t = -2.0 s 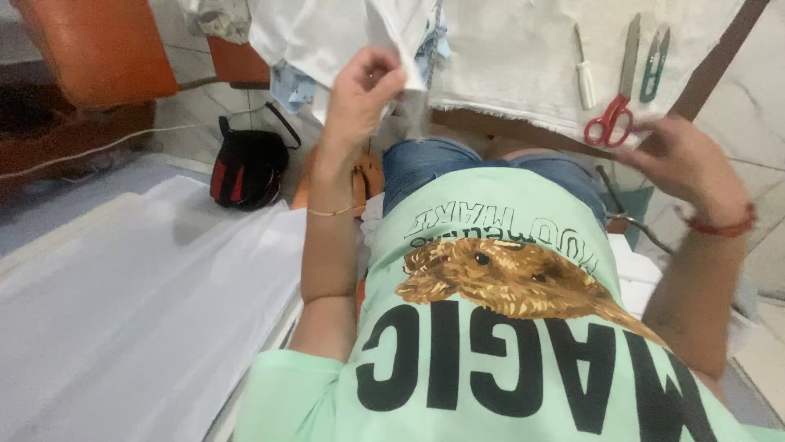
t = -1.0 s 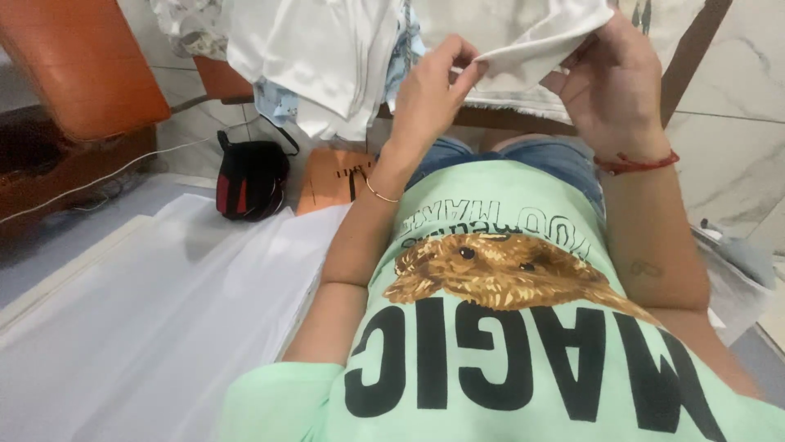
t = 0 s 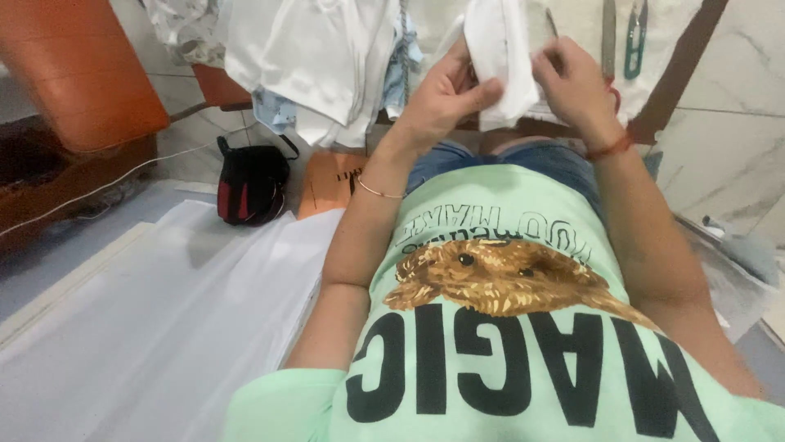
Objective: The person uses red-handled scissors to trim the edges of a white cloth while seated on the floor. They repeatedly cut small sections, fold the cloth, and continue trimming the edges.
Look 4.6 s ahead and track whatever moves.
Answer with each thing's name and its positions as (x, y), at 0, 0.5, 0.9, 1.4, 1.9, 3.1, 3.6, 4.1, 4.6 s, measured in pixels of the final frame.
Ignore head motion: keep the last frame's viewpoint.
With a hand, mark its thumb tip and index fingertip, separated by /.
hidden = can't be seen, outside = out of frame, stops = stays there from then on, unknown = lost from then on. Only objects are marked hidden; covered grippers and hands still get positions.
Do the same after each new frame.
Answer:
small white cloth cap: (500, 59) (509, 32) (496, 13) (488, 8) (493, 12) (500, 11) (490, 8) stops
red-handled scissors: (610, 64) (608, 75) (610, 96) (580, 99) (579, 101) (573, 76) (568, 74) (571, 72) (567, 67)
left hand: (500, 89)/(503, 27) (518, 82)/(502, 21) (518, 60)/(504, 14) (521, 69)/(496, 6) (524, 68)/(496, 0) (534, 72)/outside (530, 64)/outside (512, 48)/outside (534, 67)/outside
right hand: (534, 57)/(540, 66) (585, 114)/(614, 90) (575, 125)/(595, 114) (529, 153)/(595, 105) (531, 140)/(590, 108) (533, 108)/(580, 106) (517, 121)/(572, 82) (528, 108)/(585, 118) (512, 120)/(575, 85)

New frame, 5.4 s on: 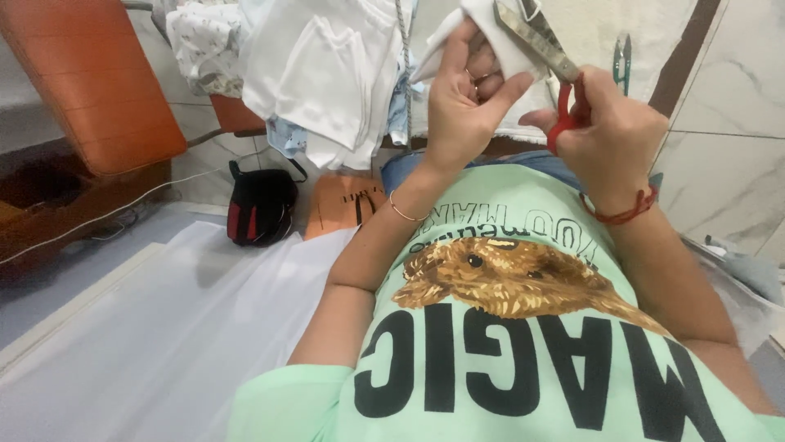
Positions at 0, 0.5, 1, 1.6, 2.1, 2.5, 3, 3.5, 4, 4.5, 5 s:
small white cloth cap: (493, 32) (489, 26) (495, 29) (545, 45) (548, 69) (534, 64) (504, 25) (499, 24) (503, 24) (507, 26) (513, 31)
red-handled scissors: (564, 76) (568, 74) (563, 69) (652, 69) (657, 32) (636, 27) (588, 103) (583, 100) (575, 101) (578, 99) (574, 88)
left hand: (529, 78)/(491, 12) (519, 64)/(489, 7) (527, 70)/(489, 5) (528, 107)/(529, 86) (533, 118)/(537, 120) (524, 113)/(522, 50) (532, 77)/(500, 20) (526, 74)/(495, 16) (534, 73)/(501, 14) (536, 76)/(513, 32) (543, 89)/(513, 21)
right hand: (518, 127)/(580, 97) (521, 117)/(580, 104) (516, 113)/(574, 84) (602, 73)/(626, 69) (605, 25)/(652, 19) (582, 9)/outside (548, 153)/(603, 121) (542, 139)/(594, 108) (532, 141)/(583, 113) (541, 134)/(590, 128) (527, 133)/(583, 100)

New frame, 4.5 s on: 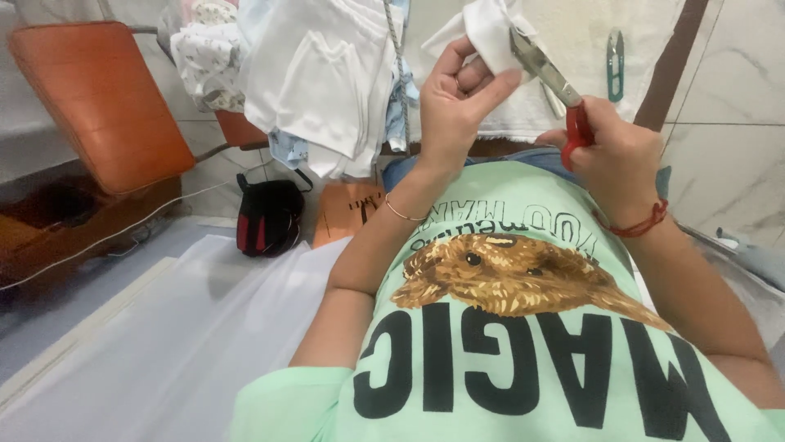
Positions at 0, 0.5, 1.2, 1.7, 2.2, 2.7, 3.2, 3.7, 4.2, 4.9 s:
small white cloth cap: (489, 33) (496, 37) (492, 30) (493, 33) (488, 27) (479, 22) (492, 32) (487, 29) (497, 34) (501, 67)
red-handled scissors: (568, 98) (562, 88) (563, 85) (558, 83) (554, 82) (556, 86) (554, 72) (590, 74) (562, 78) (578, 103)
left hand: (520, 79)/(496, 39) (529, 91)/(496, 27) (531, 86)/(486, 13) (530, 84)/(492, 21) (525, 82)/(463, 5) (502, 67)/(477, 17) (521, 78)/(485, 13) (506, 72)/(464, 11) (522, 81)/(480, 13) (429, 79)/(450, 42)
right hand: (534, 135)/(581, 127) (518, 134)/(572, 100) (517, 134)/(570, 110) (518, 124)/(573, 109) (511, 133)/(564, 103) (517, 132)/(572, 119) (512, 115)/(566, 93) (532, 121)/(599, 110) (521, 111)/(572, 110) (572, 136)/(588, 124)

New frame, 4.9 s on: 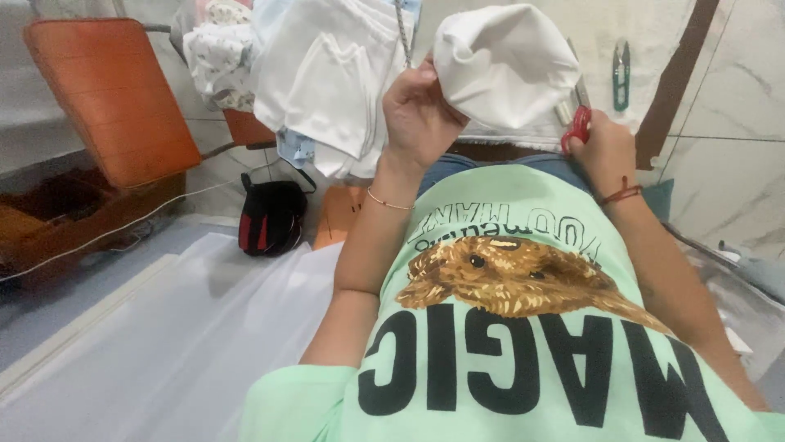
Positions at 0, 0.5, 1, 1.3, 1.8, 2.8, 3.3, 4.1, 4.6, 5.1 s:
small white cloth cap: (505, 68) (522, 65) (535, 83) (536, 72) (543, 94) (556, 100) (539, 95) (479, 101) (468, 98) (475, 87)
red-handled scissors: (580, 108) (587, 135) stops
left hand: (434, 77)/(455, 42) (453, 88)/(468, 54) (480, 99)/(501, 39) (525, 98)/(501, 65) (504, 85)/(487, 92) (505, 120)/(540, 91) (490, 97)/(523, 84) (440, 83)/(477, 78) (425, 83)/(458, 74) (460, 79)/(479, 69)
right hand: (574, 141)/(590, 130) (585, 94)/(604, 70) (597, 104)/(598, 45) (537, 89)/(568, 75) (566, 74)/(596, 94) (586, 110)/(570, 60) (579, 108)/(546, 62) (617, 45)/(620, 47) (567, 67)/(594, 49) (628, 78)/(629, 72)

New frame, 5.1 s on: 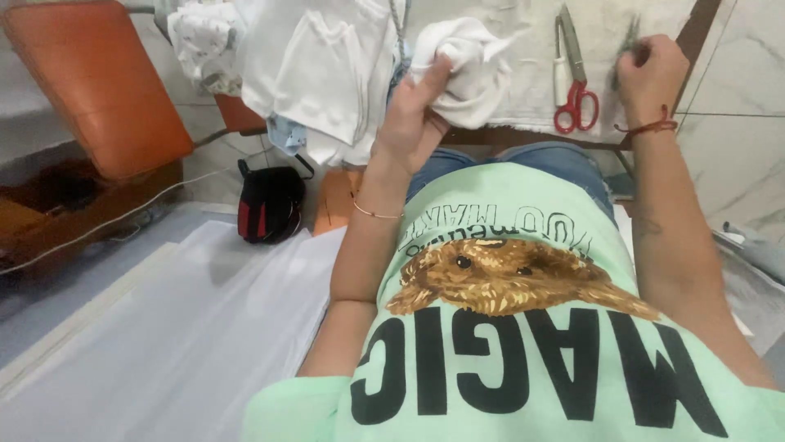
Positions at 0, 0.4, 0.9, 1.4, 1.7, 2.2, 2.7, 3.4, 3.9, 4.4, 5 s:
small white cloth cap: (464, 71) (482, 44) (494, 75) (501, 79) (506, 80) (507, 86) (515, 94) (527, 78) (524, 42) (546, 69) (537, 126)
green thread snips: (633, 44) (586, 70) (603, 66) (578, 50) (582, 50) (610, 58) (592, 62) stops
left hand: (446, 62)/(469, 50) (506, 79)/(495, 43) (480, 78)/(495, 59) (474, 68)/(495, 58) (479, 70)/(498, 57) (456, 70)/(502, 56) (467, 98)/(502, 69) (515, 112)/(497, 77) (462, 32)/(463, 36) (483, 68)/(501, 53) (484, 111)/(487, 107)
right hand: (634, 54)/(636, 48) (553, 113)/(548, 37) (635, 43)/(581, 43) (592, 55)/(559, 88) (600, 47)/(570, 92) (602, 61)/(609, 59) (548, 96)/(501, 56) (527, 79)/(573, 64) (584, 8)/(584, 35) (608, 80)/(606, 69) (584, 142)/(596, 152)

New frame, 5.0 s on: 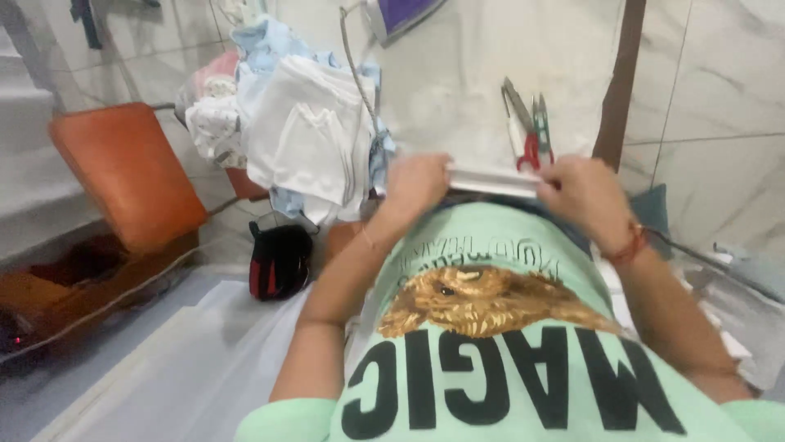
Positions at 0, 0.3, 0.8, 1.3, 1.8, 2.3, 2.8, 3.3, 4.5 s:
small white cloth cap: (493, 179) (556, 11) outside hidden hidden hidden hidden hidden hidden
left hand: (446, 173)/(450, 168) (495, 22)/outside (485, 28)/(502, 14) (431, 139)/(427, 132) (459, 139)/(452, 129) (464, 135)/(458, 134) (599, 183)/(602, 189) (494, 166)/(496, 165) (323, 168)/(310, 134)
right hand: (535, 189)/(547, 195) (648, 21)/(640, 1) outside (454, 111)/(456, 85) (644, 96)/(647, 75) (504, 105)/(508, 109) (655, 128)/(676, 111) (649, 94)/(674, 79) (432, 118)/(429, 93)

